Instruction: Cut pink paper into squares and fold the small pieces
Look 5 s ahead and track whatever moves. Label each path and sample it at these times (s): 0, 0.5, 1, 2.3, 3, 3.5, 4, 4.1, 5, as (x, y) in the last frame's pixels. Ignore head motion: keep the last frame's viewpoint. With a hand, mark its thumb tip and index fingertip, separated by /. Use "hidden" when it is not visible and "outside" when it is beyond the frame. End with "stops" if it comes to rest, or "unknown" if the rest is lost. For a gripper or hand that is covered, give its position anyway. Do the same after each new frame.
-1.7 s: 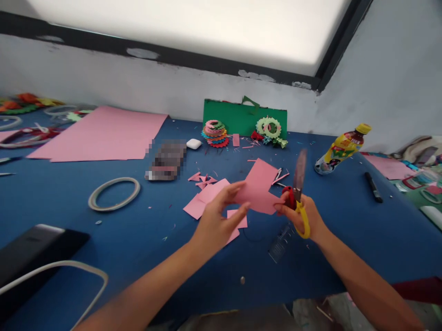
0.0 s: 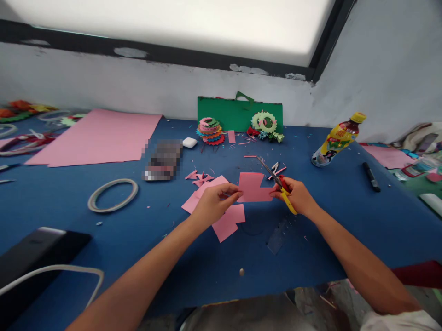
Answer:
scissors with yellow and red handles: (280, 186) (272, 191) (285, 182) (274, 198) (272, 197) (294, 182) (299, 180) (299, 181) (299, 190)
left hand: (242, 192)/(243, 194) (238, 197)/(241, 198) (243, 192)/(241, 188) (238, 194)/(242, 195) (236, 194)/(241, 197) (241, 193)/(240, 198) (248, 204)/(248, 195) (254, 217)/(253, 193) (259, 216)/(255, 200)
right hand: (272, 192)/(276, 190) (275, 197)/(274, 193) (273, 200)/(277, 194) (262, 204)/(267, 204) (261, 205)/(266, 204) (276, 188)/(286, 187) (276, 191)/(289, 190) (275, 191)/(288, 191) (272, 197)/(285, 200)

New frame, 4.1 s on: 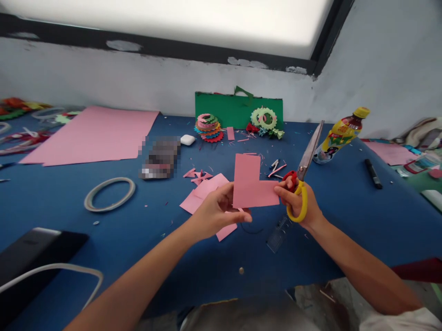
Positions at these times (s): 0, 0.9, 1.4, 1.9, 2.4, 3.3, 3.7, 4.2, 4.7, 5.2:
L-shaped folded pink paper: (251, 186) (246, 186) (251, 178) (222, 157) (257, 184) (255, 189) (254, 186) (255, 186) (256, 188) (260, 203)
scissors with yellow and red handles: (300, 178) (300, 188) (299, 192) (273, 209) (320, 180) (303, 180) (305, 178) (305, 178) (306, 178) (302, 187)
left hand: (253, 216)/(252, 192) (259, 215)/(255, 199) (259, 216)/(255, 193) (224, 190)/(219, 181) (244, 205)/(239, 210) (239, 191)/(244, 190) (239, 191)/(243, 190) (238, 192)/(243, 192) (237, 191)/(243, 192) (256, 210)/(267, 190)
right hand: (276, 190)/(289, 189) (272, 196)/(285, 198) (268, 199)/(282, 203) (259, 226)/(267, 212) (283, 188)/(297, 186) (276, 186)/(289, 185) (278, 183)/(291, 182) (278, 182)/(291, 182) (278, 183)/(291, 183) (271, 198)/(287, 197)

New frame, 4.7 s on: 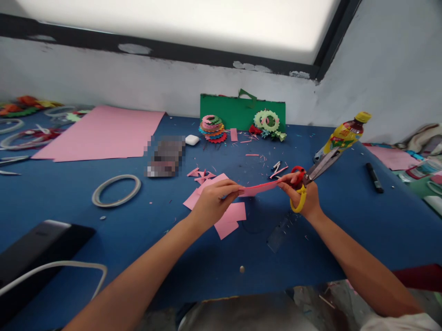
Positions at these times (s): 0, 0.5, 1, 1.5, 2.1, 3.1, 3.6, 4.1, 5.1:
L-shaped folded pink paper: (258, 188) (262, 203) (263, 211) (254, 201) (257, 210) (258, 206) (256, 202) (228, 167) (222, 167)
scissors with yellow and red handles: (307, 179) (303, 188) (304, 193) (314, 190) (323, 178) (321, 175) (317, 178) (283, 212) (274, 223)
left hand: (239, 190)/(246, 192) (258, 210)/(269, 190) (260, 216)/(273, 199) (255, 209)/(254, 185) (238, 211)/(248, 189) (239, 207)/(237, 198) (249, 214)/(257, 211) (229, 194)/(227, 178) (226, 193)/(222, 179)
right hand: (280, 184)/(293, 184) (273, 198)/(288, 197) (272, 205)/(287, 203) (279, 197)/(294, 198) (287, 196)/(303, 192) (287, 193)/(301, 189) (286, 192)/(299, 189) (275, 201)/(273, 209) (262, 247)/(266, 224)

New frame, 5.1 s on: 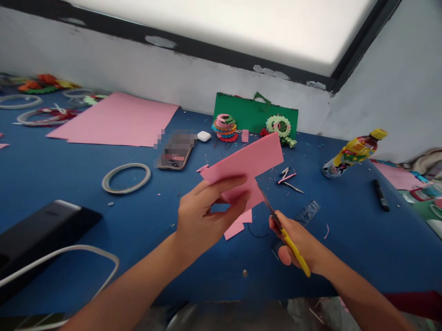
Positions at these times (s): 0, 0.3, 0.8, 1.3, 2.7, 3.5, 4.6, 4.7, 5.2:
L-shaped folded pink paper: (243, 168) (242, 167) (240, 165) (240, 165) (243, 169) (240, 167) (274, 204) (273, 213) (263, 205)
scissors with yellow and red handles: (281, 229) (281, 227) (280, 225) (281, 222) (282, 226) (279, 222) (310, 198) (303, 199) (285, 201)
left hand: (243, 194)/(243, 180) (242, 195)/(243, 181) (242, 194)/(242, 178) (242, 191)/(240, 177) (244, 194)/(243, 178) (243, 192)/(241, 175) (268, 215)/(270, 191) (267, 211)/(267, 188) (251, 203)/(256, 204)
right hand: (267, 253)/(272, 230) (266, 249)/(271, 229) (268, 238)/(275, 231) (273, 237)/(278, 235) (274, 242)/(276, 231) (273, 234)/(277, 237) (287, 213)/(290, 210) (287, 218)/(289, 213) (278, 207)/(283, 207)

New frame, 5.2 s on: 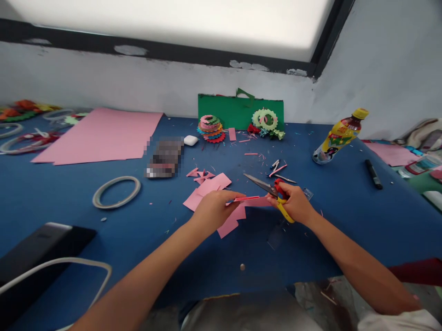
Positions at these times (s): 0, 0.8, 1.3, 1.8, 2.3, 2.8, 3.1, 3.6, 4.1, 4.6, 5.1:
L-shaped folded pink paper: (254, 200) (255, 196) (256, 200) (248, 191) (239, 194) (238, 194) (238, 194) (251, 193) (255, 187) (254, 188) (249, 191)
scissors with yellow and red handles: (275, 193) (286, 187) (292, 184) (297, 182) (283, 203) (283, 204) (282, 204) (302, 188) (305, 180) (304, 179) (301, 184)
left hand: (241, 200)/(247, 200) (247, 197)/(247, 199) (253, 211)/(258, 210) (247, 201)/(244, 185) (259, 218)/(268, 201) (258, 218)/(265, 208) (260, 220)/(266, 209) (236, 189)/(236, 176) (240, 194)/(235, 191) (247, 209)/(242, 174) (251, 205)/(253, 204)
right hand: (269, 200)/(275, 199) (270, 198)/(278, 194) (273, 203)/(285, 195) (273, 202)/(287, 195) (263, 217)/(275, 209) (263, 218)/(274, 210) (263, 217)/(275, 211) (276, 198)/(292, 198) (279, 194)/(294, 192) (279, 195)/(294, 192) (278, 197)/(290, 196)

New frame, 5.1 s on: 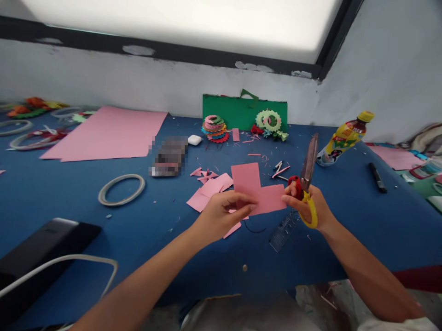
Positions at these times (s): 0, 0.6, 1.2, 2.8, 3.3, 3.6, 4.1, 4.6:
L-shaped folded pink paper: (253, 191) (214, 168) (218, 166) (235, 189) (234, 189) (237, 190) (239, 191) (241, 193)
scissors with yellow and red handles: (306, 186) (273, 219) (276, 210) hidden (265, 223) (266, 222) (271, 216) (272, 215)
left hand: (255, 206)/(258, 204) (225, 183)/(220, 178) (220, 196)/(229, 170) (260, 238)/(248, 193) (258, 238)/(248, 194) (258, 240)/(249, 196) (258, 242)/(251, 195) (259, 244)/(254, 196)
right hand: (283, 199)/(294, 197) (261, 240)/(261, 215) (271, 212)/(261, 212) unknown

